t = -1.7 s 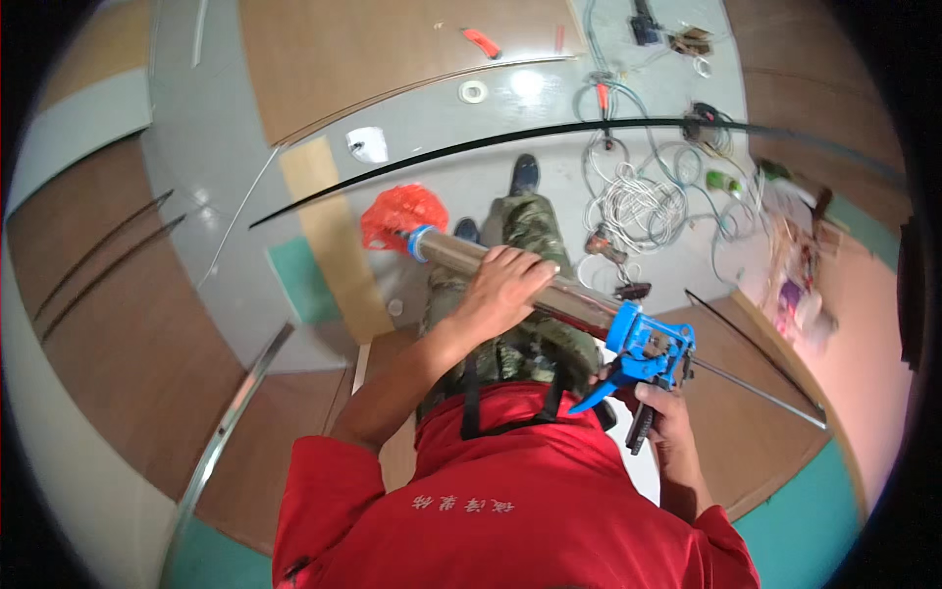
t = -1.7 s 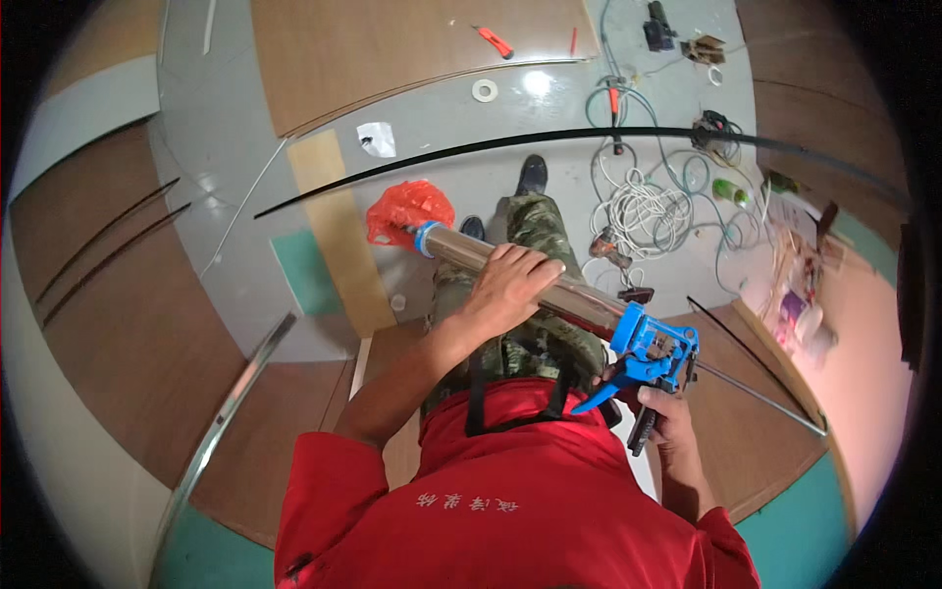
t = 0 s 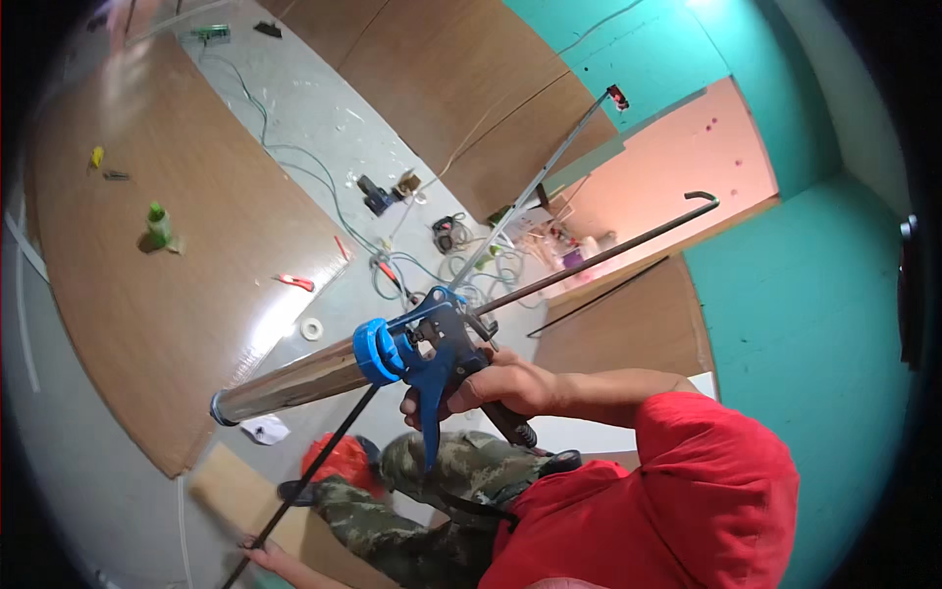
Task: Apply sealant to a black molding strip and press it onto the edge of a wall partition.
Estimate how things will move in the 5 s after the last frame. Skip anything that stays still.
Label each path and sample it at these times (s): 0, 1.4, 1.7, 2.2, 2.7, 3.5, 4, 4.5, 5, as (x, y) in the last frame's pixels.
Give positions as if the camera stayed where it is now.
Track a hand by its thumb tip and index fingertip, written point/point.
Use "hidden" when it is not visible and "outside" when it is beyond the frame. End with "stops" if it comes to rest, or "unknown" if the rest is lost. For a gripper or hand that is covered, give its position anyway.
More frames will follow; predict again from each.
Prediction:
long black molding strip: (361, 405) outside outside outside outside outside outside outside outside
left hand: (237, 549)/(239, 543) outside outside outside outside outside outside outside outside

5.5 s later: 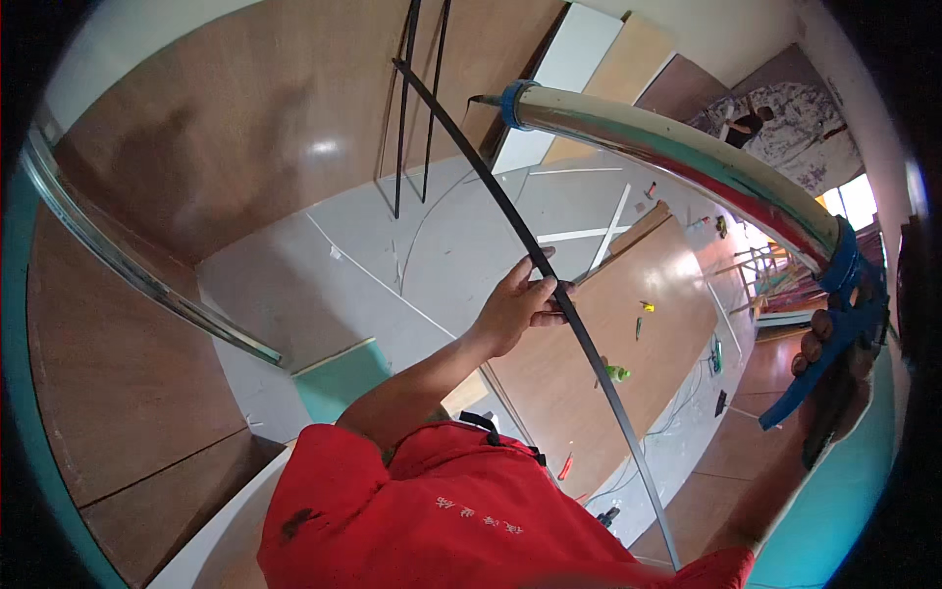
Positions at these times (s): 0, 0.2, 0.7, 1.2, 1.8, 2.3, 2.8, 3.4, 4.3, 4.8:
blue and steel caulking gun: (743, 180) (740, 177) (730, 176) (716, 180) (728, 163) (769, 261) (754, 346) (748, 339) (748, 318) (750, 267)
left hand: (549, 279)/(550, 257) (548, 279)/(551, 259) (552, 280)/(551, 258) (550, 282)/(549, 259) (548, 282)/(550, 262) (541, 273)/(548, 268) (542, 276)/(548, 273) stops
right hand: (848, 351)/(833, 290) (846, 349)/(834, 286) (843, 331)/(819, 277) (837, 315)/(810, 264) (861, 293)/(837, 243) (850, 423)/(845, 375) (819, 480)/(814, 440) (819, 475)/(811, 436) (848, 418)/(830, 388) (863, 305)/(840, 327)

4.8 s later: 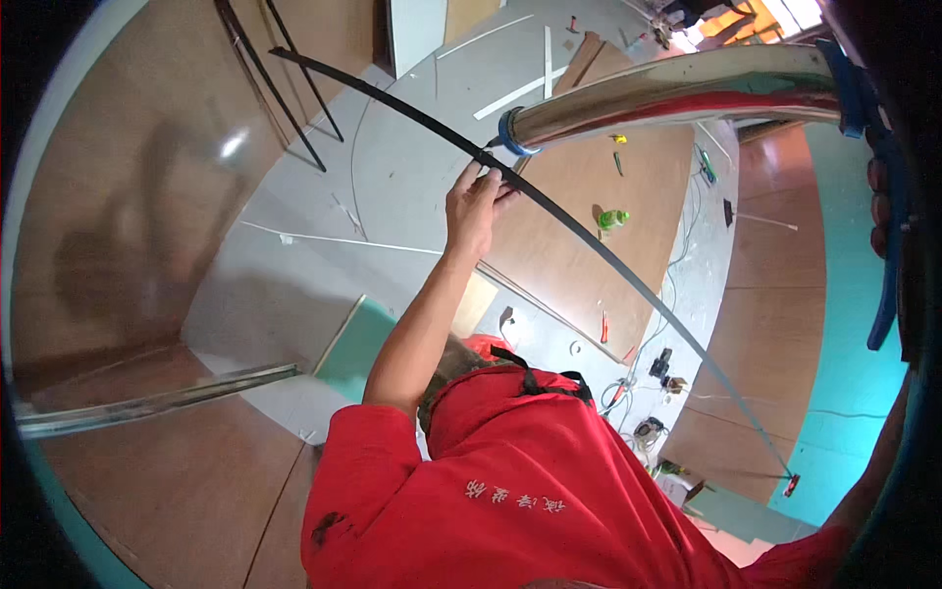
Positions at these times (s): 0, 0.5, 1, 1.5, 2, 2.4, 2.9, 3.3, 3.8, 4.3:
blue and steel caulking gun: (751, 85) (783, 192) (783, 316) (762, 333) (756, 330) (754, 336) (768, 331) (784, 354) (754, 410) (747, 415)
long black molding strip: (559, 215) (558, 219) (586, 240) (575, 232) (571, 226) (572, 228) (577, 234) (585, 238) (600, 258) (602, 263)
left hand: (497, 173)/(496, 162) (494, 178)/(497, 173) (526, 197)/(528, 204) (530, 200)/(535, 204) (533, 199)/(538, 203) (532, 200)/(538, 204) (531, 201)/(535, 203) (529, 198)/(536, 203) (527, 196)/(526, 198) (523, 195)/(524, 195)

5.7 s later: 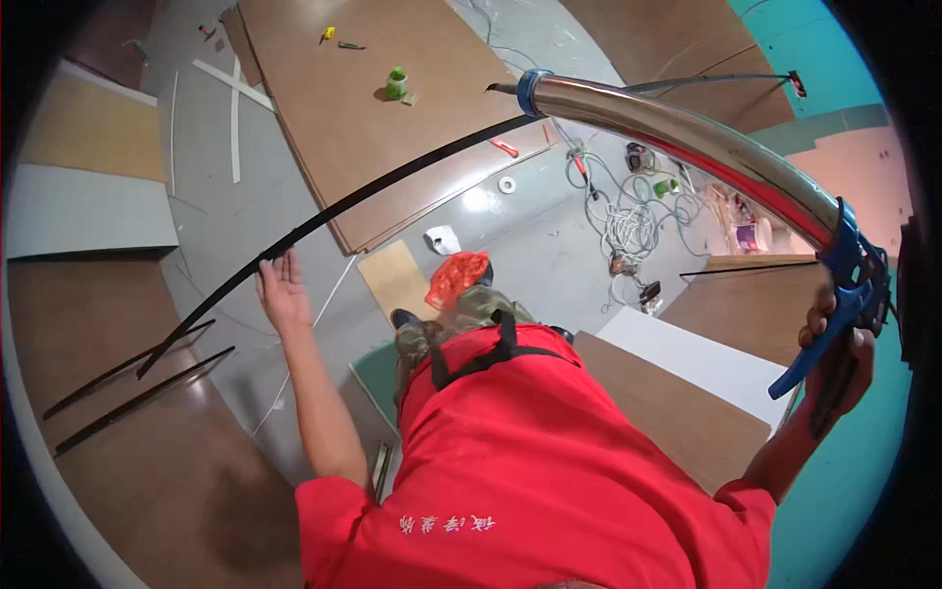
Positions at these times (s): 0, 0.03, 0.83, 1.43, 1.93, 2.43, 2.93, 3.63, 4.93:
blue and steel caulking gun: (751, 169) (756, 171) (748, 197) (750, 199) (797, 203) (790, 220) (781, 217) (777, 215) (808, 237)
long black molding strip: (434, 156) (439, 153) (456, 145) (460, 147) (482, 138) (514, 122) (506, 128) (506, 133) (548, 116)
left hand: (262, 261)/(269, 249) (261, 262)/(268, 250) (256, 263)/(263, 251) (252, 270)/(261, 257) (250, 269)/(263, 253) (252, 266)/(267, 252) (252, 273)/(268, 259) stops
right hand: (851, 332)/(832, 271) (853, 332)/(834, 274) (832, 315)/(807, 281) (825, 307)/(802, 270) (845, 333)/(829, 291) (834, 330)/(820, 294) (825, 318)/(811, 281) (823, 311)/(807, 280) (828, 328)/(822, 297)

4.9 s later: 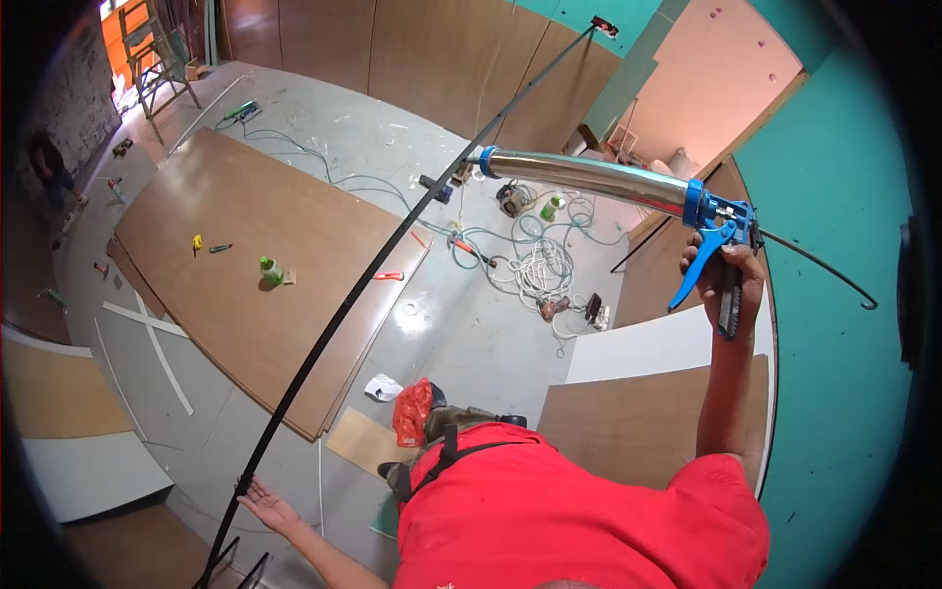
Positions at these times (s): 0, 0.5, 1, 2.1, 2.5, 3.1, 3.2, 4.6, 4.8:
blue and steel caulking gun: (648, 188) (634, 184) (617, 188) (622, 181) (646, 168) (635, 180) (634, 181) (687, 158) (609, 222)
long black molding strip: (390, 244) (390, 246) (384, 262) (381, 261) (389, 250) (392, 252) (392, 253) (354, 265) (329, 293)
left hand: (237, 499)/(243, 480) (243, 485)/(250, 468) (245, 490)/(250, 473) (246, 492)/(246, 472) (245, 490)/(244, 470) (248, 493)/(248, 476) (248, 494)/(248, 476) (247, 476)/(244, 460) (222, 468)/(224, 452)
right hand: (729, 251)/(703, 226) (718, 242)/(695, 220) (706, 234)/(679, 215) (699, 233)/(672, 215) (712, 229)/(695, 208) (694, 224)/(676, 207) (694, 224)/(675, 208) (782, 236)/(748, 205) (688, 216)/(662, 205)

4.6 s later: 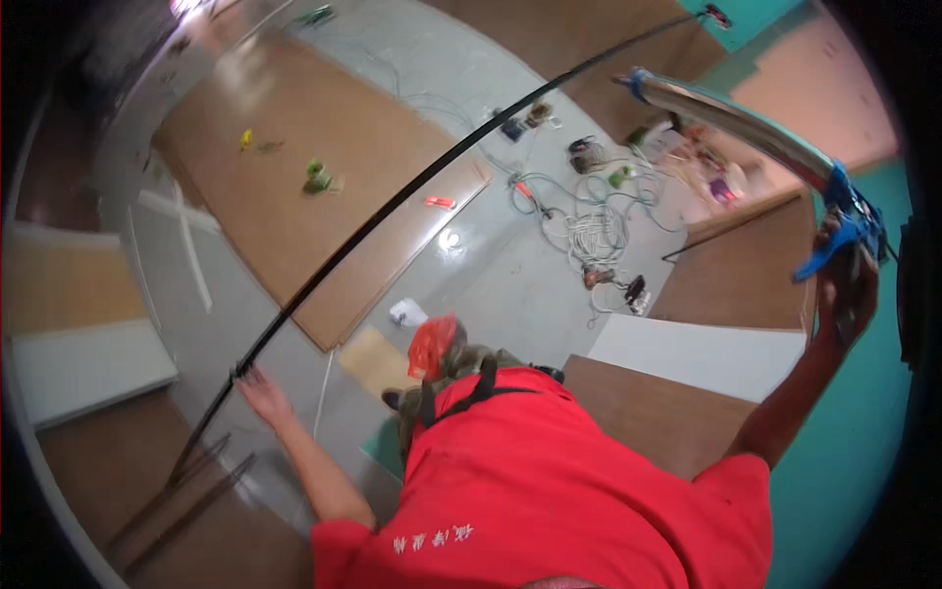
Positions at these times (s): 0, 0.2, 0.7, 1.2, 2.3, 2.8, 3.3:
blue and steel caulking gun: (787, 150) (696, 192) (471, 264) (342, 296) (377, 305) stops
long black molding strip: (419, 180) (386, 200) (298, 204) (196, 307) (463, 124) (542, 93) (518, 149)
left hand: (255, 369)/(257, 353) (231, 356)/(237, 340) (194, 304)/(204, 293) (212, 253)/(222, 247) (179, 391)/(193, 375) (185, 470)/(185, 454) (168, 461)/(171, 441)
right hand: (863, 268)/(838, 223) (776, 213)/(752, 194) (508, 267)/(510, 268) (397, 301)/(393, 301) (624, 100)/(597, 105) (632, 50)/(622, 46) (688, 81)/(677, 76)

